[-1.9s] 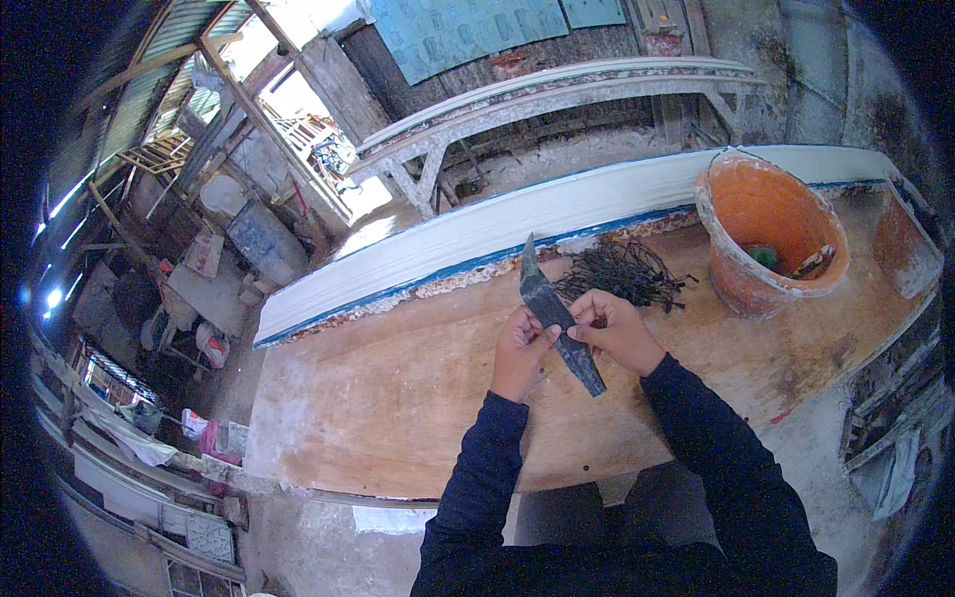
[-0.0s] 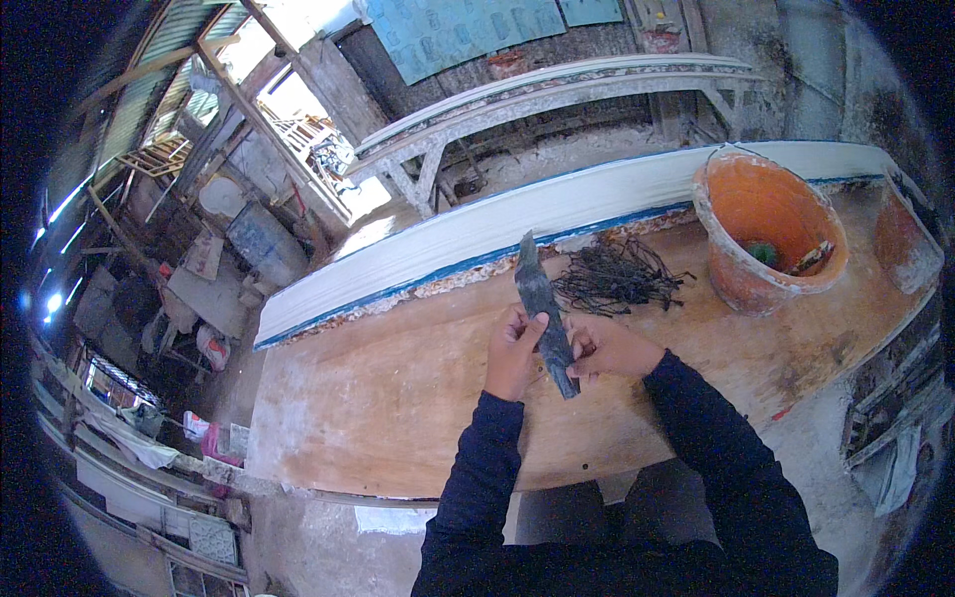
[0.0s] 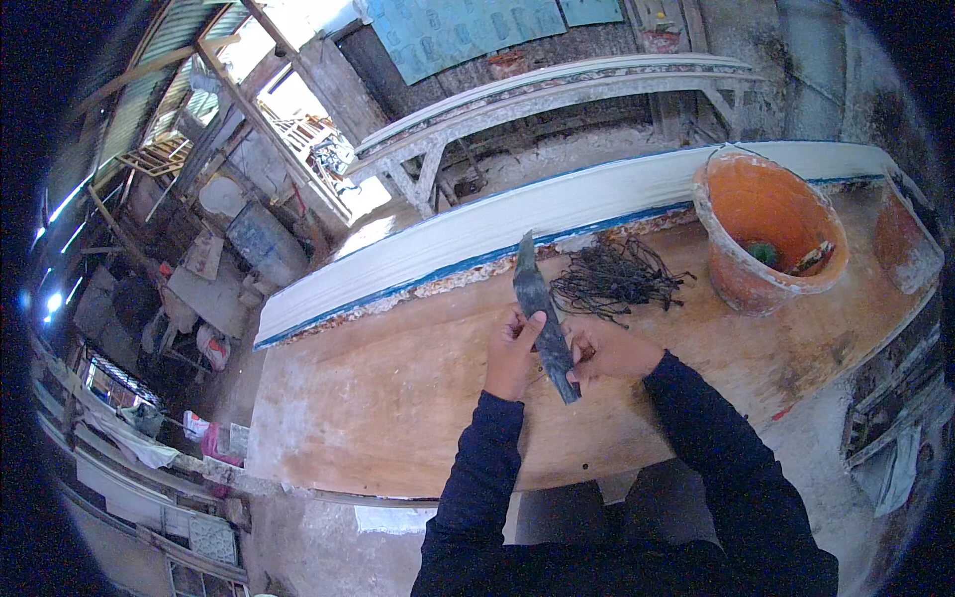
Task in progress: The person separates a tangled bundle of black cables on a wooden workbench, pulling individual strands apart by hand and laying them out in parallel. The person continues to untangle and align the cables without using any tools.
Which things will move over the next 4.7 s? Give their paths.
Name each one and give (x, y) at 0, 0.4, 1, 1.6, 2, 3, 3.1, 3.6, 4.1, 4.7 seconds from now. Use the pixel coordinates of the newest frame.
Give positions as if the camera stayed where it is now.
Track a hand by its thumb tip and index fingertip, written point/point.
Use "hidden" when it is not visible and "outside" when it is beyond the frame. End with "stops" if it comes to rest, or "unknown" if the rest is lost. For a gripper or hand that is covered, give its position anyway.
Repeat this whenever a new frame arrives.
wide black rubber strip: (545, 319) (550, 326) (557, 312) (568, 320) (566, 340) (570, 359) (570, 362) (577, 364) (582, 368) (568, 357)
left hand: (541, 315)/(542, 310) (554, 323)/(551, 311) (548, 316)/(553, 322) (559, 324)/(559, 334) (553, 320)/(552, 326) (550, 314)/(545, 328) (551, 317)/(545, 330) (564, 328)/(552, 338) (576, 341)/(566, 343) (550, 316)/(532, 328)
right hand: (570, 376)/(555, 344) (563, 339)/(564, 332) (567, 330)/(582, 332) (576, 310)/(586, 315) (571, 332)/(581, 327) (570, 324)/(580, 325) (567, 327)/(577, 329) (574, 313)/(583, 316) (575, 308)/(588, 310) (562, 343)/(569, 343)

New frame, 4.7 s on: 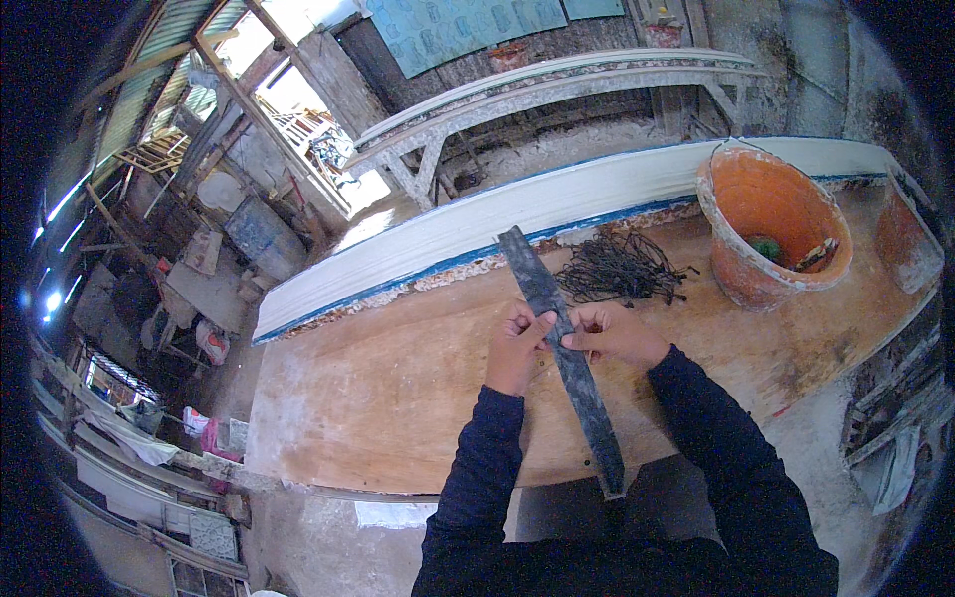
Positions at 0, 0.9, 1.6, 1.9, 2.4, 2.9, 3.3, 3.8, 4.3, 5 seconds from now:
wide black rubber strip: (570, 355) (559, 310) (559, 315) (562, 318) (558, 321) (546, 326) (418, 322) (367, 367) (545, 318) (567, 317)
left hand: (552, 314)/(534, 325) (565, 327)/(562, 326) (568, 324)/(572, 316) (566, 326)/(570, 323) (555, 325)/(564, 319) (541, 326)/(549, 318) (395, 320)/(401, 310) (337, 351)/(342, 347) (546, 313)/(544, 316) (566, 324)/(563, 323)
right hand: (564, 342)/(571, 341) (577, 324)/(579, 328) (575, 328)/(578, 324) (575, 326)/(579, 324) (570, 330)/(574, 332) (576, 332)/(580, 331) (588, 342)/(591, 337) (602, 335)/(603, 330) (575, 315)/(579, 321) (578, 316)/(580, 319)

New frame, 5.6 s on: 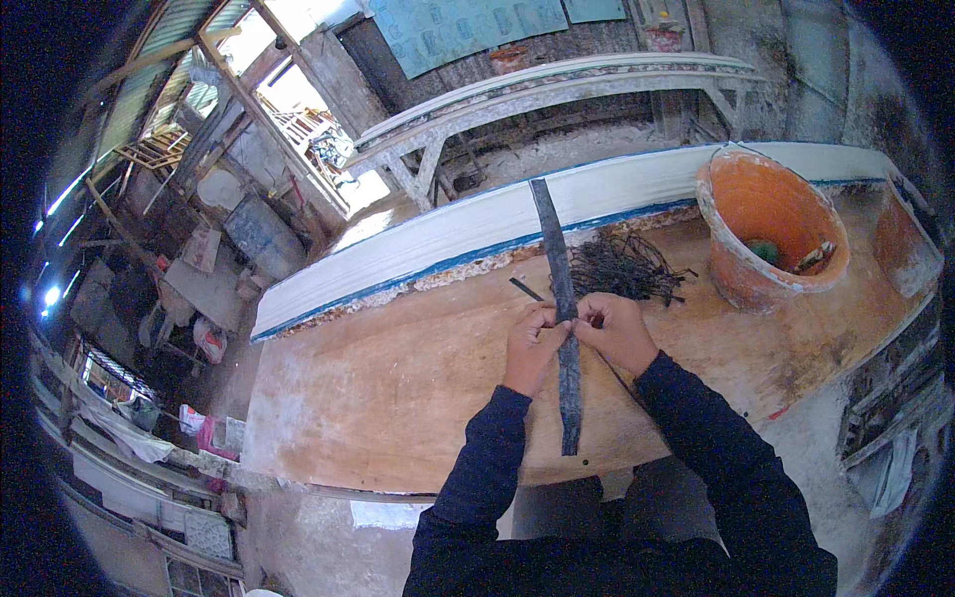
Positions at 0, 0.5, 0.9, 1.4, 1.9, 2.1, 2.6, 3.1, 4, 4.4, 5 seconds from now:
wide black rubber strip: (567, 316) (567, 323) (566, 322) (564, 324) (570, 326) (566, 323) (564, 318) (568, 325) (493, 311) (363, 332) (421, 319)
thin black rubber strip: hidden hidden hidden hidden hidden hidden hidden hidden (581, 327) (591, 345) (591, 339)
left hand: (565, 323)/(566, 324) (563, 321)/(568, 321) (562, 320)/(570, 316) (556, 317)/(560, 318) (565, 325)/(564, 320) (566, 327)/(563, 326) (565, 323)/(561, 326) (570, 325)/(574, 328) (477, 311)/(490, 303) (351, 339)/(353, 321) (403, 313)/(410, 307)
right hand: (576, 322)/(584, 324) (574, 322)/(582, 324) (575, 320)/(580, 327) (573, 324)/(578, 329) (576, 322)/(581, 326) (577, 322)/(582, 326) (576, 322)/(584, 328) (578, 326)/(590, 326) (582, 337)/(588, 331) (593, 345)/(604, 338) (589, 336)/(595, 334)

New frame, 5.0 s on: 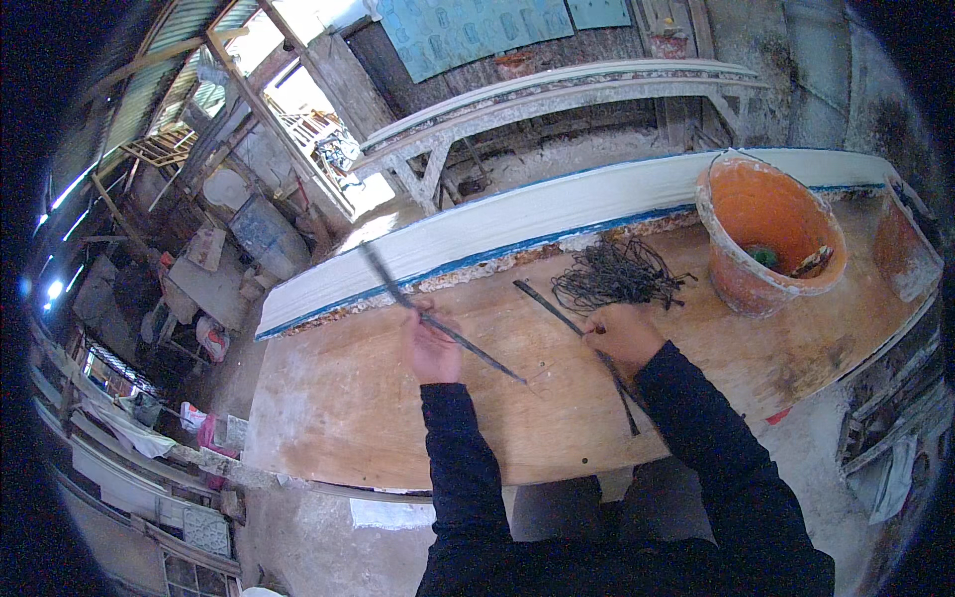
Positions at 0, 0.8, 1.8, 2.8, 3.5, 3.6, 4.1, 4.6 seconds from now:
wide black rubber strip: (427, 318) (564, 324) (572, 329) (447, 295) (415, 325) (449, 316) (523, 325) (513, 322)
thin black rubber strip: hidden hidden hidden (585, 317) (581, 335) (582, 346) stops
left hand: (409, 312)/(417, 306) (559, 326)/(560, 322) (566, 327)/(569, 327) (426, 314)/(440, 299) (394, 319)/(396, 307) (431, 310)/(436, 300) (526, 329)/(536, 322) (515, 315)/(524, 303)
right hand: (591, 338)/(597, 336) (571, 327)/(577, 328) (575, 326)/(587, 325) (593, 316)/(601, 315) (586, 333)/(594, 328) (584, 324)/(589, 311) (597, 303)/(609, 239) (586, 293)/(591, 312)

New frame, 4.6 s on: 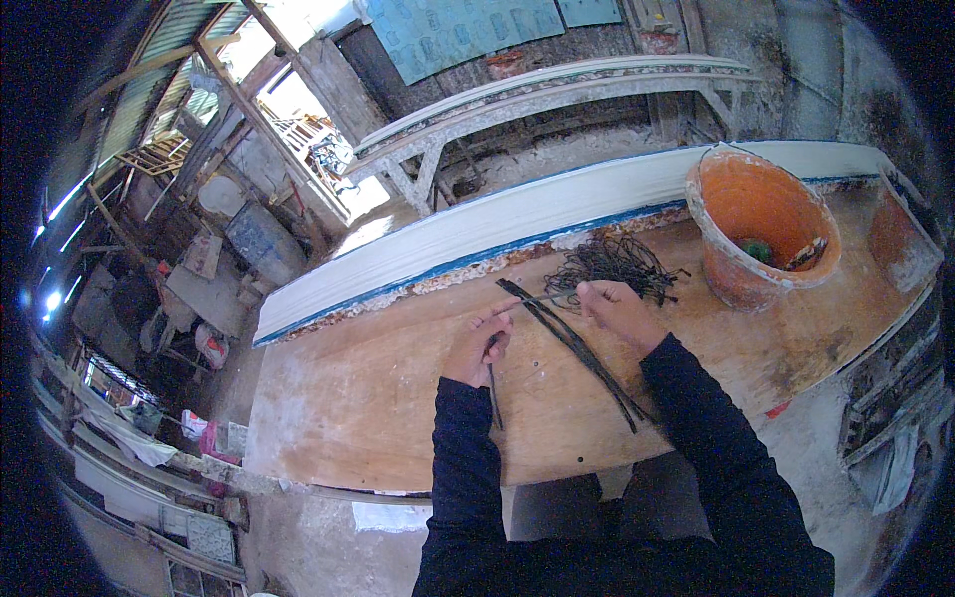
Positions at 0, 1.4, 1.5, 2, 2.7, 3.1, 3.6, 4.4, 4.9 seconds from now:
wide black rubber strip: (503, 324) (498, 314) (498, 314) (491, 307) (527, 269) (523, 274) (530, 278) (507, 277) (494, 308)
tangled bundle of black strands: (612, 269) (596, 282) (596, 281) (592, 277) (610, 271) stops
left hand: (505, 317)/(514, 304) (495, 319)/(492, 311) (496, 320)/(493, 312) (492, 313)/(485, 309) (547, 317)/(545, 314) (550, 318)/(550, 314) (556, 322)/(556, 318) (539, 315)/(541, 313) (542, 317)/(545, 315)
right hand: (576, 292)/(582, 311) (647, 245)/(633, 239) (649, 245)/(635, 239) (644, 246)/(633, 241) (562, 324)/(564, 323) (562, 325)/(566, 321) (560, 326)/(569, 325) (563, 339)/(551, 324) (564, 324)/(563, 317)

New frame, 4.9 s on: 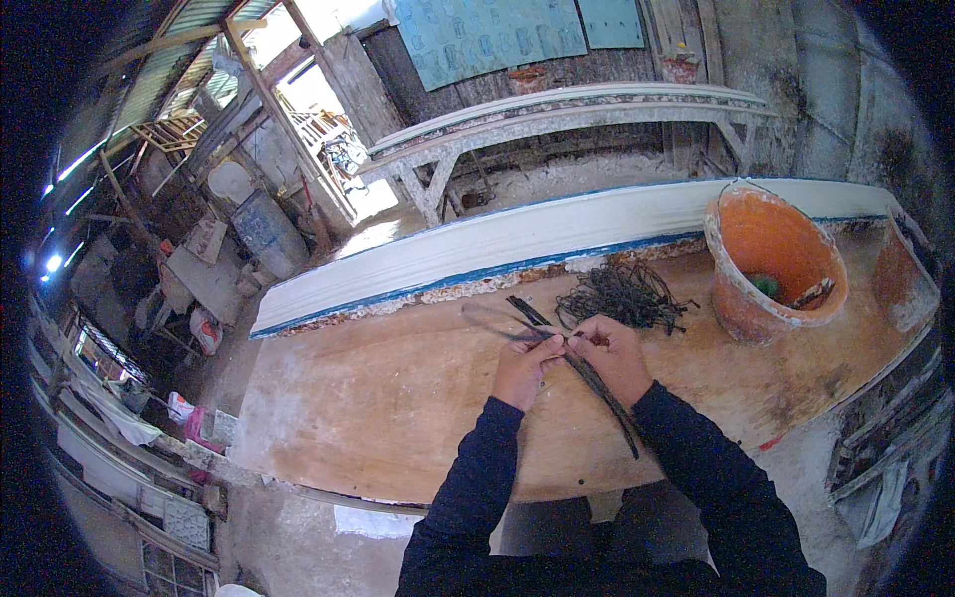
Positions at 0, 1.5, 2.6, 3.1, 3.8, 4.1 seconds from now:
wide black rubber strip: (507, 324) (506, 351) (536, 303) (570, 288) (564, 286) (553, 290)
left hand: (555, 337)/(557, 335) (567, 346)/(562, 343) (569, 352)/(554, 350) (563, 345)/(559, 341) (559, 341)/(557, 341) (558, 338)/(555, 336)

